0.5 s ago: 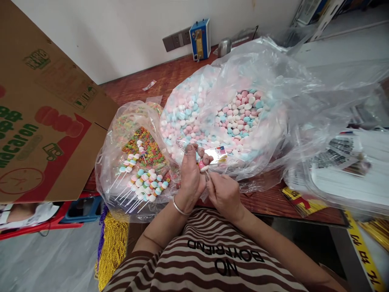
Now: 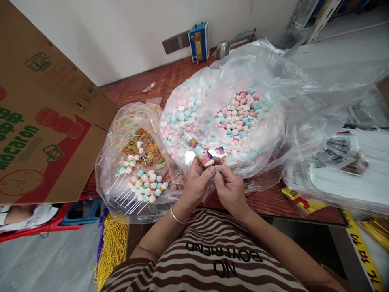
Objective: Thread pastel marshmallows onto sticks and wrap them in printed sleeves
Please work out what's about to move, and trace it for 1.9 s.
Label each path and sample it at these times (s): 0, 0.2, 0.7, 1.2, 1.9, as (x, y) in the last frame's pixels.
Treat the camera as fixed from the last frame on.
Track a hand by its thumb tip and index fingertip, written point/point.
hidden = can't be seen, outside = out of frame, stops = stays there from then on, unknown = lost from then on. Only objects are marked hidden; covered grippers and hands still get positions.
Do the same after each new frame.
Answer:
marshmallow skewer in printed sleeve: (199, 151) (199, 148) (196, 149) (194, 161) (197, 152)
left hand: (214, 165)/(211, 158) (210, 164)/(208, 160) (193, 157)/(197, 145) (195, 142)/(197, 142) (208, 162)/(213, 164)
right hand: (213, 171)/(210, 177) (211, 175)/(206, 178) (210, 176)/(204, 183) (207, 181)/(205, 189) (208, 175)/(205, 180)

